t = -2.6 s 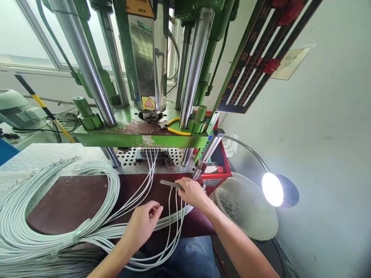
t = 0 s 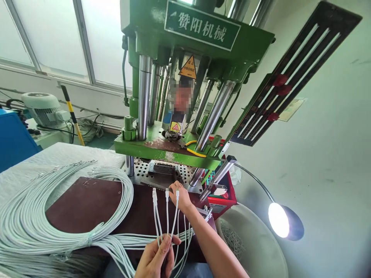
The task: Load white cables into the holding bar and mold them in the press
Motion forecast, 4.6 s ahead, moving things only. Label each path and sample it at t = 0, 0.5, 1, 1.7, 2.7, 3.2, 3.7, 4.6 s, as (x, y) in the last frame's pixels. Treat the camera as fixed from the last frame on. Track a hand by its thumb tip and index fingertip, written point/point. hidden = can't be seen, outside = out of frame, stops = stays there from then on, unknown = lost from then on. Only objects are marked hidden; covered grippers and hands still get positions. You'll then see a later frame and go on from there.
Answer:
metal holding bar: (186, 206) (186, 206) (186, 206) (186, 206) (183, 205) (182, 204) (178, 203) (185, 195)
white cables with molded plugs: (165, 236) (172, 230) (175, 232) (177, 233) (167, 223) hidden hidden hidden
bunch of white cables: (186, 243) (186, 243) (186, 243) (186, 243) (186, 243) (186, 243) (179, 254) (174, 238)
right hand: (170, 192)/(168, 191) (181, 210)/(175, 216) (179, 209)/(176, 218) (175, 213)/(178, 221) (195, 203)/(181, 207) (195, 201)/(192, 202) (187, 209)/(188, 207) (189, 198)/(188, 195)

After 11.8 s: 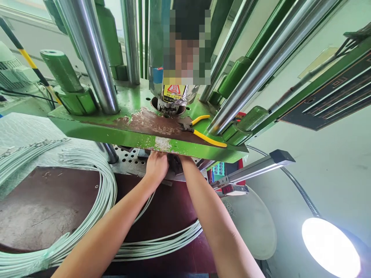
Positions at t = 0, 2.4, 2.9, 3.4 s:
bunch of white cables: (148, 199) (140, 193) (139, 193) (144, 194)
left hand: (163, 158)/(166, 156) (103, 236)/(101, 229) stops

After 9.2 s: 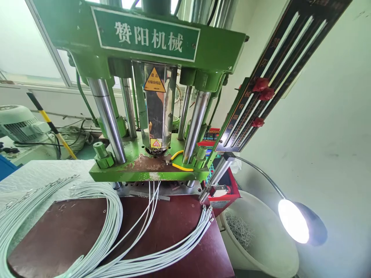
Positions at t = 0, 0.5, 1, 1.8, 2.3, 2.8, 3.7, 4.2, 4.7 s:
metal holding bar: (152, 196) (147, 194) (175, 203) stops
bunch of white cables: hidden hidden (168, 257) (175, 249) outside outside outside outside outside

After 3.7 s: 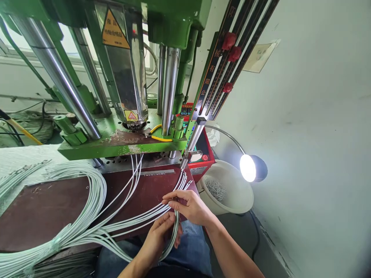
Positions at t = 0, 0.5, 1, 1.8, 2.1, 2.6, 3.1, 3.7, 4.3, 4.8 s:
metal holding bar: (158, 172) (158, 172) (158, 172) (158, 172) (158, 172) (164, 176) (176, 190) (172, 192) (175, 192) (178, 192)
bunch of white cables: (172, 238) (173, 234) (162, 224) (177, 232) (166, 242) (166, 244) (173, 245) stops
left hand: (176, 215)/(180, 225) (182, 213)/(185, 217) (185, 199)/(186, 202) (183, 213)/(188, 222) (171, 210)/(177, 211) (172, 213)/(174, 213) (186, 211)/(184, 226) (191, 213)/(184, 226) (185, 215)/(180, 223) (183, 211)/(184, 218)
right hand: (167, 205)/(161, 200) (177, 200)/(172, 192) (174, 256)/(159, 247) (171, 207)/(162, 205) (156, 183)/(154, 176) (169, 184)/(169, 179) (180, 196)/(173, 189) (178, 200)/(171, 193) (182, 200)/(174, 192) (182, 206)/(173, 194)

